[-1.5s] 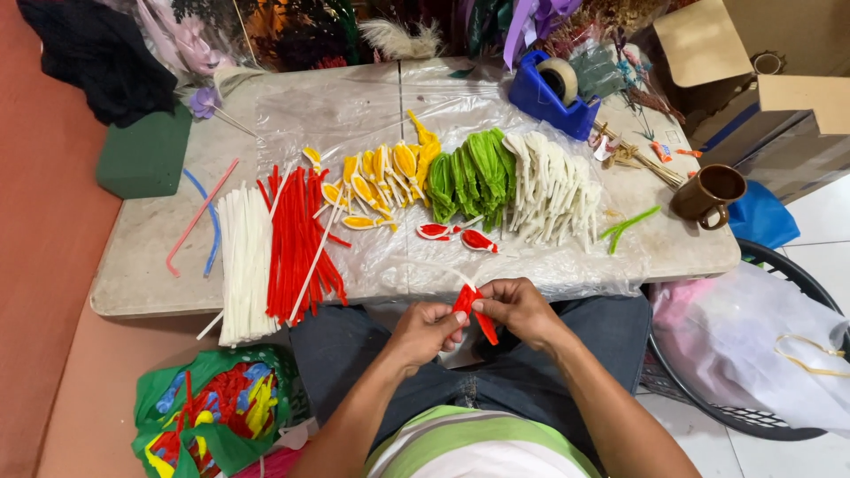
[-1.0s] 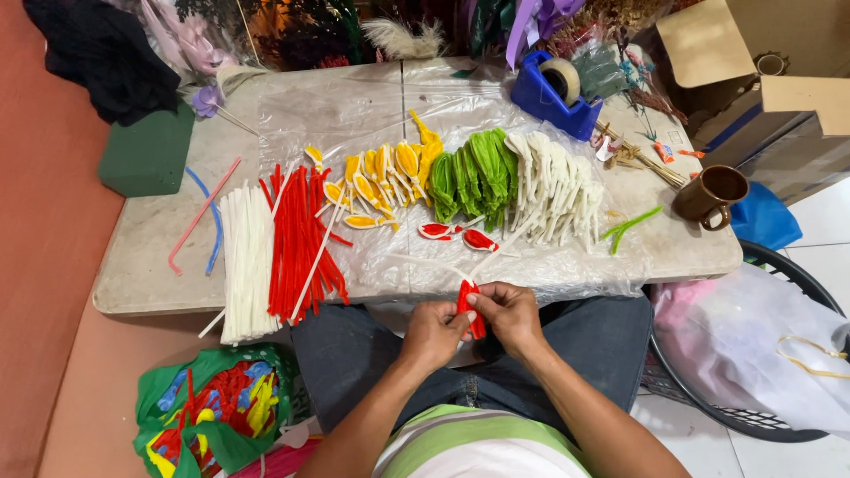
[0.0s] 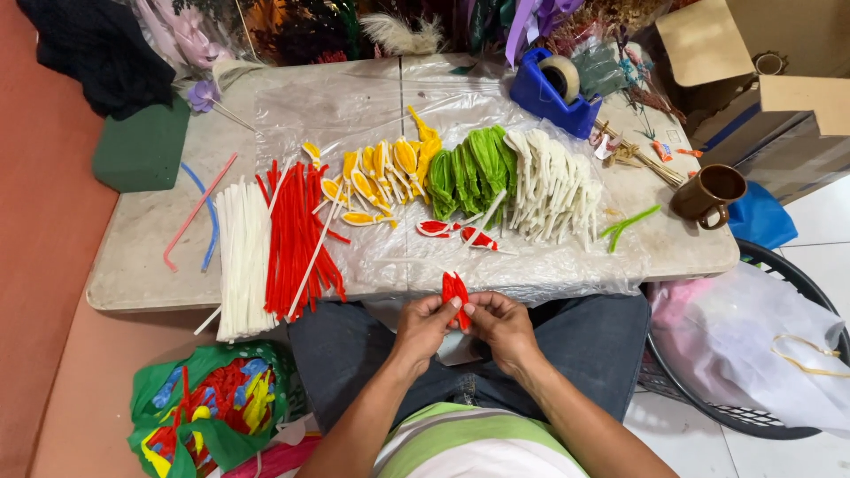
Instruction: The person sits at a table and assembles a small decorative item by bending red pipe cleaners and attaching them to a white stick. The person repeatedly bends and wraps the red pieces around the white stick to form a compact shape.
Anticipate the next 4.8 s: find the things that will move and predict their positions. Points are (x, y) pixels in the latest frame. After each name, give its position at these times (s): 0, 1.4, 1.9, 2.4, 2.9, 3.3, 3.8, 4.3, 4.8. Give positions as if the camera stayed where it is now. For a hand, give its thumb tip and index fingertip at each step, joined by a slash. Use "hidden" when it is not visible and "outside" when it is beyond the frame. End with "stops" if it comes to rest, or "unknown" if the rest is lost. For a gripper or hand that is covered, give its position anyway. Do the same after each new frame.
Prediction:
left hand: (463, 298)/(463, 308) (466, 285)/(473, 292) (459, 288)/(453, 286) (467, 287)/(463, 309) (473, 287)/(463, 309) (463, 307)/(450, 322) (476, 296)/(455, 316) (465, 280)/(451, 305) (462, 282)/(463, 296)
right hand: (463, 303)/(465, 300) (464, 300)/(453, 313) (459, 301)/(459, 322) (463, 294)/(459, 316) (458, 301)/(457, 322) (481, 271)/(474, 268) (470, 286)/(470, 284) (470, 289)/(471, 288) (464, 295)/(464, 295)

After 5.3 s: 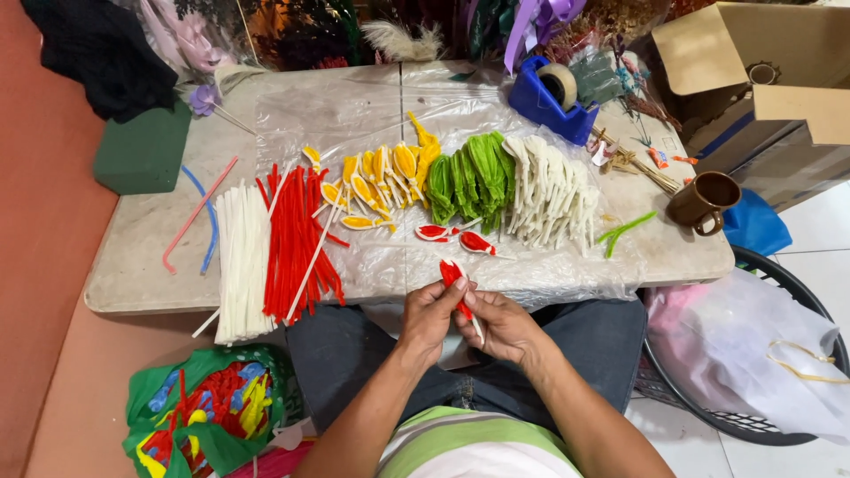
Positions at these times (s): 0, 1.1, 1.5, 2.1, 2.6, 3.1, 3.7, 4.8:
left hand: (465, 275)/(468, 290) (447, 259)/(446, 271) (436, 270)/(439, 267) (456, 283)/(459, 277) (445, 284)/(447, 279) (452, 288)/(452, 281) (459, 295)/(454, 276) (463, 310)/(459, 300)
right hand: (463, 294)/(458, 306) (468, 287)/(464, 304) (471, 289)/(467, 306) (467, 285)/(466, 306) (475, 281)/(479, 306) (474, 281)/(474, 300) (466, 288)/(465, 310) (458, 299)/(470, 317)

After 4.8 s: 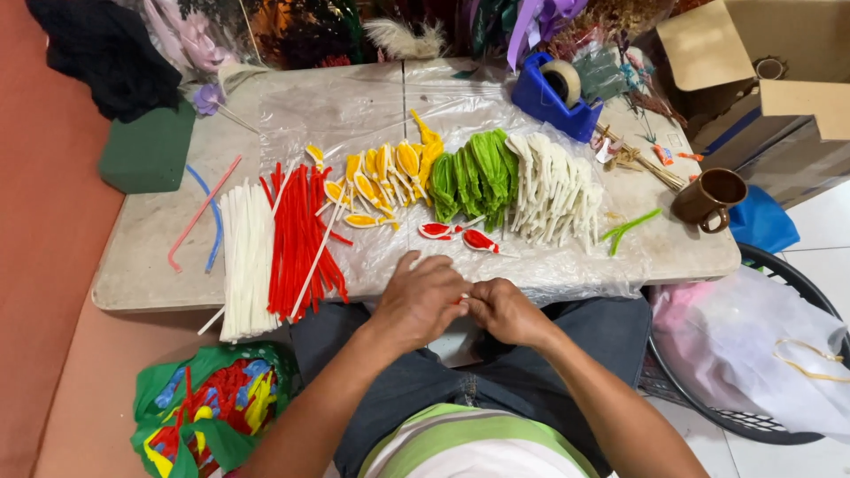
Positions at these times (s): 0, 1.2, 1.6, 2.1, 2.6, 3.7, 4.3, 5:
red and white pipe cleaner petal: (465, 296) (453, 290) (478, 316) (478, 335) (458, 296) (452, 308) (453, 285) (462, 300)
left hand: (466, 311)/(462, 300) (447, 296)/(455, 295) (474, 316)/(478, 319) (474, 332)/(477, 337) (456, 301)/(459, 295) (461, 299)/(460, 304) (466, 275)/(459, 284) (475, 302)/(468, 312)
right hand: (461, 299)/(473, 318) (484, 303)/(480, 301) (490, 285)/(485, 288) (482, 318)/(481, 326) (465, 304)/(465, 301) (471, 294)/(471, 319) (467, 311)/(463, 323) (472, 331)/(458, 340)

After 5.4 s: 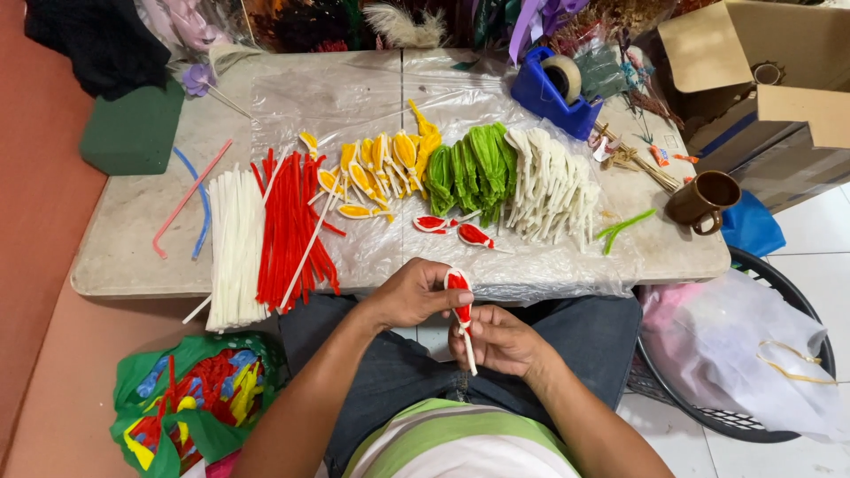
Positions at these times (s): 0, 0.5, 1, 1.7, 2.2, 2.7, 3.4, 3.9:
red and white pipe cleaner petal: (460, 296) (451, 292) (457, 294) (465, 311) (467, 313) (479, 315) (488, 331) (458, 294)
left hand: (473, 300)/(462, 306) (459, 288)/(453, 297) (458, 261)/(463, 292) (462, 275)/(461, 301) (477, 313)/(473, 311) (480, 342)/(479, 325) (482, 358)/(488, 355) (468, 322)/(467, 316)
right hand: (469, 325)/(453, 331) (455, 321)/(456, 318) (457, 325)/(454, 331) (461, 303)/(463, 304) (470, 290)/(467, 298) (482, 284)/(488, 304) (484, 296)/(492, 315) (466, 323)/(468, 291)

